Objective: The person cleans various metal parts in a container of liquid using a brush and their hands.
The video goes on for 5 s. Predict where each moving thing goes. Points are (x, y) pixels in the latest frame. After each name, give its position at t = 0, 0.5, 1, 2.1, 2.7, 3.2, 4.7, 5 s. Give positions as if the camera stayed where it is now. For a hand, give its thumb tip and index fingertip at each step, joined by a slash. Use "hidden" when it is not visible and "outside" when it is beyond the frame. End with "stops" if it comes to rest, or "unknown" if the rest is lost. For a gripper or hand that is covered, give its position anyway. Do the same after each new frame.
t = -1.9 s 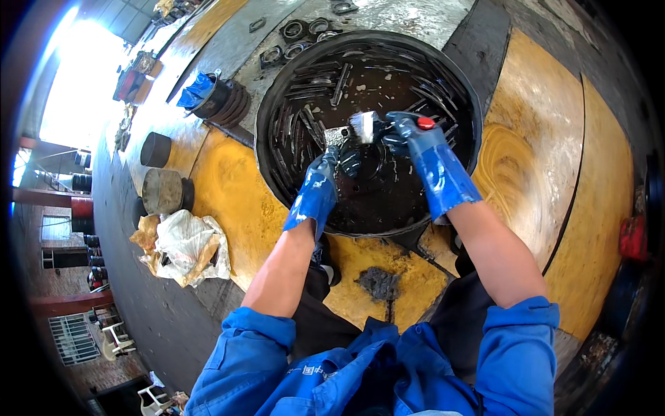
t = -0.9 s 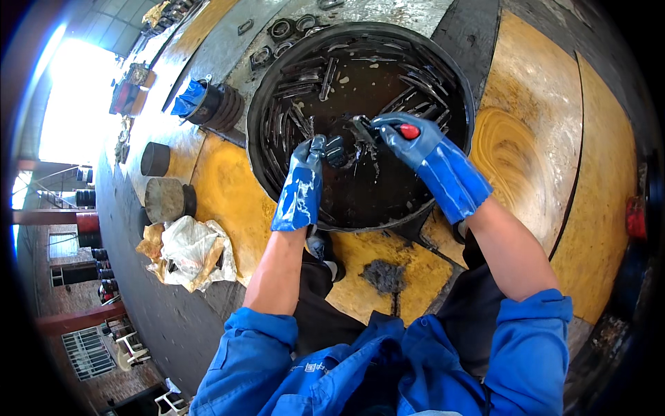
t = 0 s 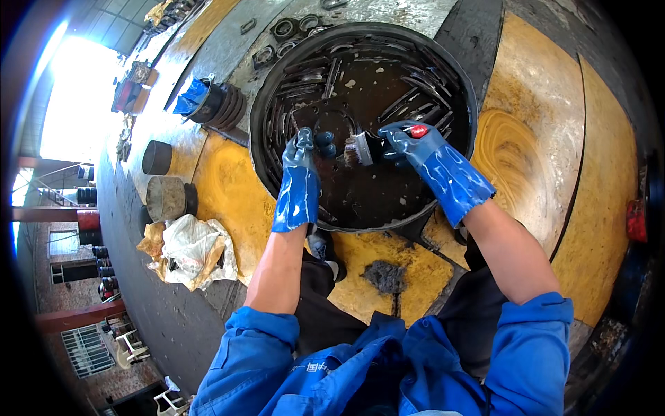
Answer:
paintbrush with red-tipped handle: (382, 144) (375, 148) (371, 153) (371, 129) (367, 145) (361, 149) (440, 88) (451, 91)
dark metal ring with flat flange: (328, 127) (319, 127) (325, 127) (327, 132) (330, 135) (324, 137) (389, 165) (396, 154)
left hand: (306, 131)/(316, 132) (297, 127)/(309, 132) (318, 132)/(327, 138) (322, 134)/(326, 137) (315, 132)/(325, 133) (315, 133)/(325, 136) (399, 164)/(381, 151) (412, 164)/(398, 157)
right hand: (388, 132)/(381, 132) (388, 133)/(379, 135) (374, 149)/(371, 146) (377, 130)/(373, 122) (370, 149)/(363, 136) (375, 168)/(355, 151) (445, 86)/(444, 81) (453, 89)/(451, 84)

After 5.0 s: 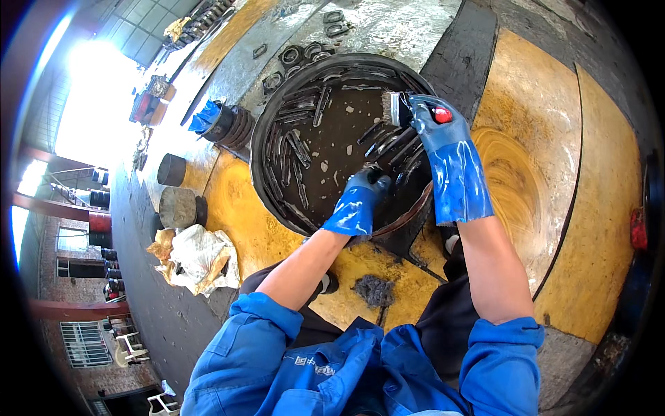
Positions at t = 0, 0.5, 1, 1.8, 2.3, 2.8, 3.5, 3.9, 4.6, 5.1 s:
paintbrush with red-tipped handle: (415, 111) (421, 122) (421, 128) (424, 124) (418, 124) (417, 125) (414, 123) (417, 122) (425, 132) (386, 171)
dark metal ring with flat flange: (376, 173) (371, 131) (375, 134) (376, 130) (356, 135) (355, 140) (371, 123) hidden hidden hidden
left hand: (389, 181)/(379, 176) (373, 126)/(365, 124) (378, 135)/(373, 137) (380, 132)/(382, 139) (358, 138)/(356, 142) (354, 142)/(356, 147) (366, 117)/(370, 119) (377, 165)/(363, 163) (386, 189)/(376, 187) (334, 188)/(321, 195)
right hand: (415, 109)/(416, 105) (425, 117)/(425, 114) (423, 124)/(423, 121) (424, 120)/(423, 117) (420, 118)/(420, 115) (415, 118)/(416, 116) (415, 115)/(414, 113) (419, 115)/(419, 114) (424, 122)/(426, 124) (382, 164)/(383, 166)

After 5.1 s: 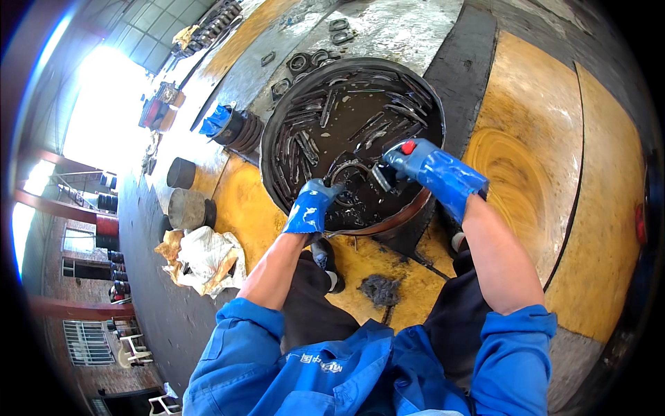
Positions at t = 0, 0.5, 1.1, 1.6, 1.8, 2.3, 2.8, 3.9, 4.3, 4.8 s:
paintbrush with red-tipped handle: (391, 166) (359, 193) (366, 194) (389, 180) (389, 183) (374, 199) (370, 194) (381, 190) stops
dark round metal ring: (350, 179) (351, 188) (361, 202) (359, 186) (363, 189) (368, 193) (372, 185) (374, 185) (368, 183) (363, 189)
left hand: (341, 186)/(329, 193) (354, 196)/(346, 198) (356, 206)/(348, 205) (354, 181)/(348, 195) (358, 179)/(352, 191) (360, 211)/(360, 207) (367, 197)/(366, 195) (373, 179)/(366, 177) (370, 190)/(361, 178) (367, 194)/(362, 196)
right hand: (386, 158)/(388, 162) (373, 197)/(366, 191) (365, 194)/(370, 196) (384, 169)/(379, 175) (382, 174)/(375, 180) (370, 201)/(371, 195) (377, 200)/(371, 196) (382, 194)/(378, 184) (379, 191)/(375, 185) (382, 198)/(378, 194)

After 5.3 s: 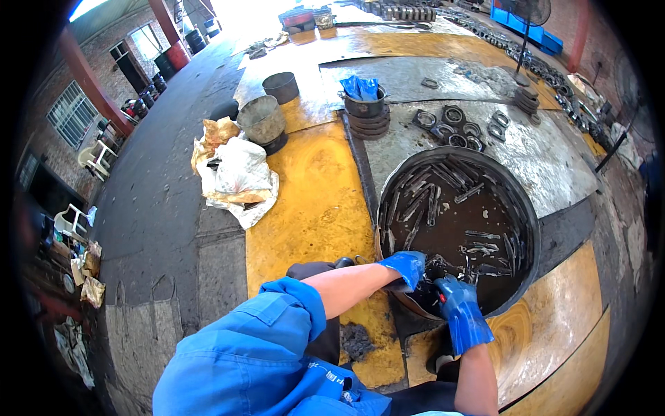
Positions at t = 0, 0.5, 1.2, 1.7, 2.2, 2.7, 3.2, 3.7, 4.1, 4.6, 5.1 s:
paintbrush with red-tipped handle: (439, 285) (443, 285) (452, 276) (466, 286) (456, 283) (450, 283) (453, 277) (435, 281) (448, 267) (438, 276) (437, 278)
dark round metal ring: (432, 270) (436, 268) (443, 261) (434, 264) (424, 266) (430, 268) (425, 273) (426, 274) (428, 259) (436, 268) (427, 275)
left hand: (409, 288)/(410, 280) (415, 279)/(421, 271) (422, 282)/(424, 269) (418, 273)/(425, 269) (408, 253)/(416, 246) (419, 249)/(430, 259) (423, 253)/(427, 267) (430, 265)/(422, 264) (424, 267)/(416, 262) (436, 266)/(431, 271) (431, 267)/(428, 273)
right hand: (443, 300)/(441, 285) (441, 292)/(439, 283) (450, 287)/(447, 277) (471, 274)/(463, 271) (466, 272)/(458, 270) (465, 275)/(458, 271) (450, 277)/(445, 275) (441, 289)/(438, 280) (453, 283)/(449, 268) (441, 292)/(435, 280) (440, 285)/(437, 276)

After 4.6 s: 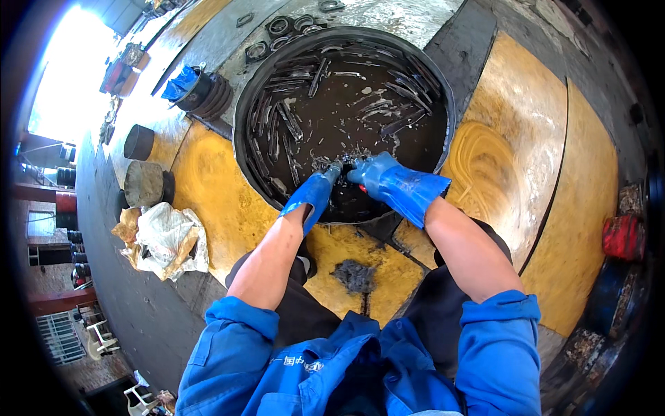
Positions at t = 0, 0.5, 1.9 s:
right hand: (369, 186)/(354, 180) (360, 182)/(353, 175) (351, 180)/(348, 179)

